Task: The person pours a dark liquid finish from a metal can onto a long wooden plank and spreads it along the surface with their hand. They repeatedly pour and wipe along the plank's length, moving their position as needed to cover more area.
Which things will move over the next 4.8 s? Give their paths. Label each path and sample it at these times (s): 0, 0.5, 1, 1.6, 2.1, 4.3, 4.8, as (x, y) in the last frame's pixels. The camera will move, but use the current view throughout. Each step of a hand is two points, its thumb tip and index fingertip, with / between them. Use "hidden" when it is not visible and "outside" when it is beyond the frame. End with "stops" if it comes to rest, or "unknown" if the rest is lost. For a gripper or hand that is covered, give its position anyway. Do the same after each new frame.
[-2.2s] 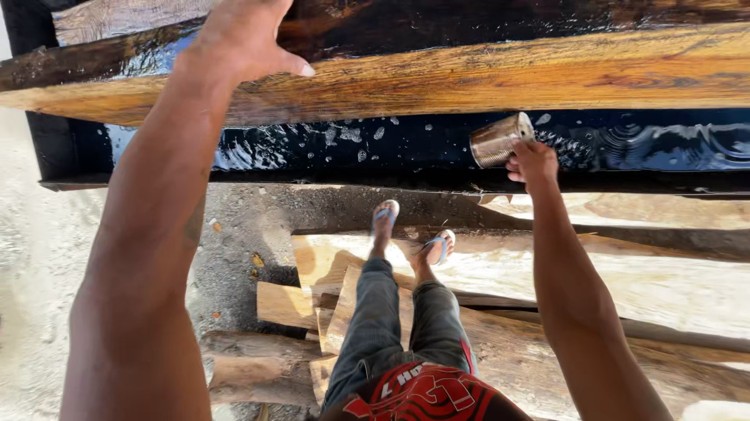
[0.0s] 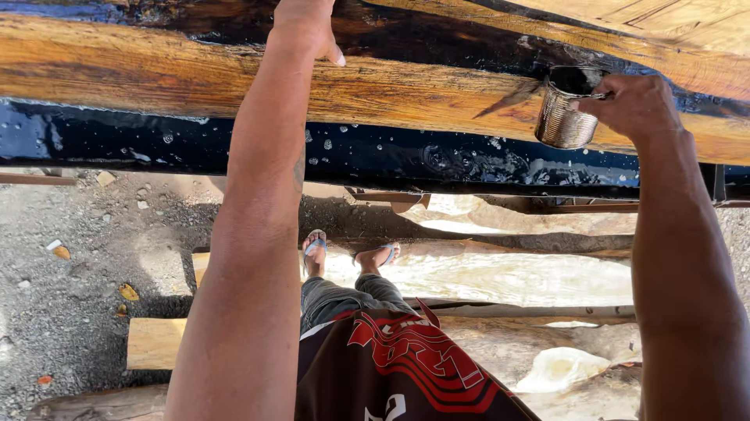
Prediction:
metal can: (568, 108) (561, 99) (548, 93) (532, 86) (527, 90) (594, 111) hidden
right hand: (572, 106)/(595, 96) (561, 100)/(586, 82) (544, 93)/(570, 71) (523, 87)/(548, 64) (515, 87)/(535, 63) (558, 93)/(579, 76) unknown

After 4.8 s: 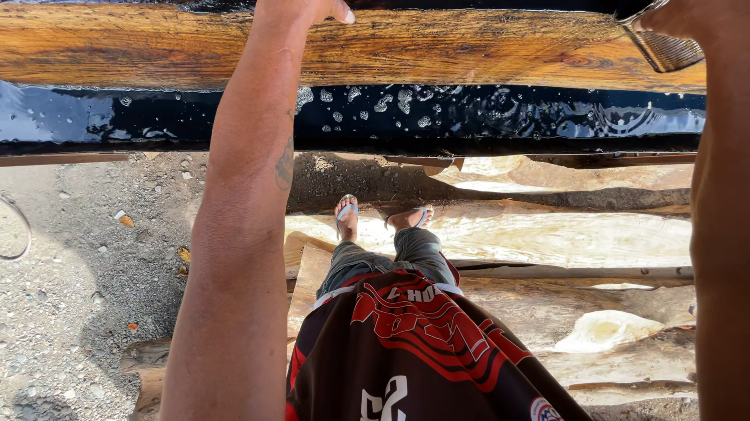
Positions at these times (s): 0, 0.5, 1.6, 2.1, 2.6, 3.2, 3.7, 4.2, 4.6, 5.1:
metal can: hidden hidden (655, 30) (652, 32) (660, 16) outside (655, 32) (572, 146) (548, 126) (500, 117)

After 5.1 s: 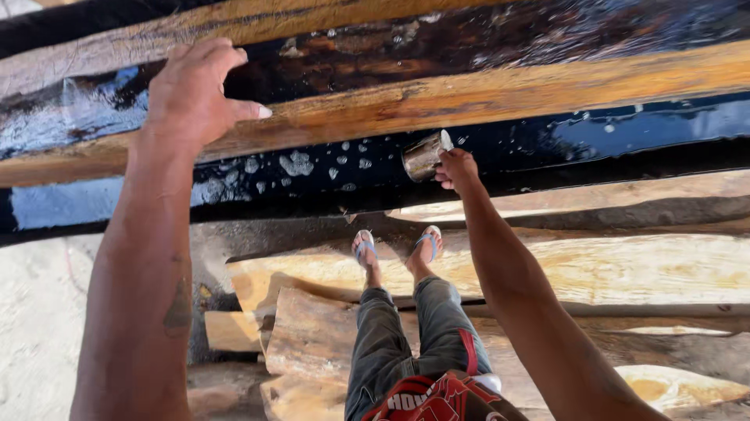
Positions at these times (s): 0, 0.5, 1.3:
metal can: (427, 157) (442, 154) (530, 158)
right hand: (435, 143)/(437, 148) (453, 140)/(455, 145) (544, 164)/(553, 163)

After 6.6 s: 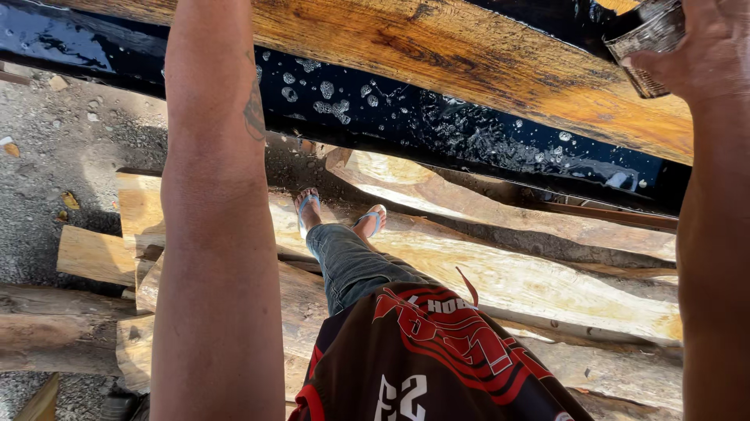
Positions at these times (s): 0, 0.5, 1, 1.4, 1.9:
metal can: (648, 49) (591, 140) (552, 201) (509, 152) (497, 148)

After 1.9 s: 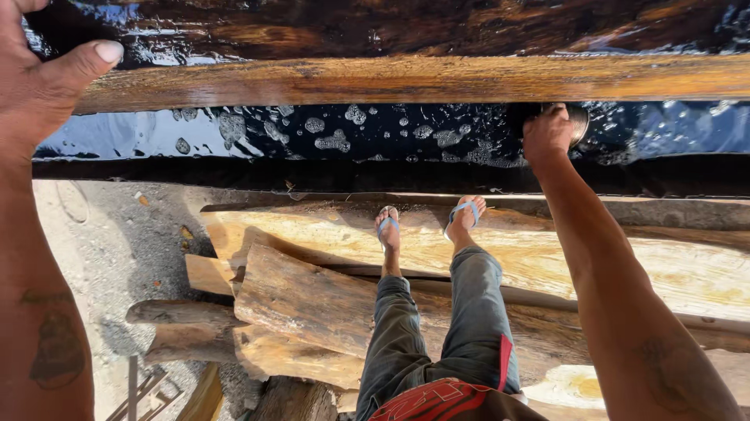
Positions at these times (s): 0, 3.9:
metal can: (560, 124) outside
right hand: (525, 110)/(557, 100) outside

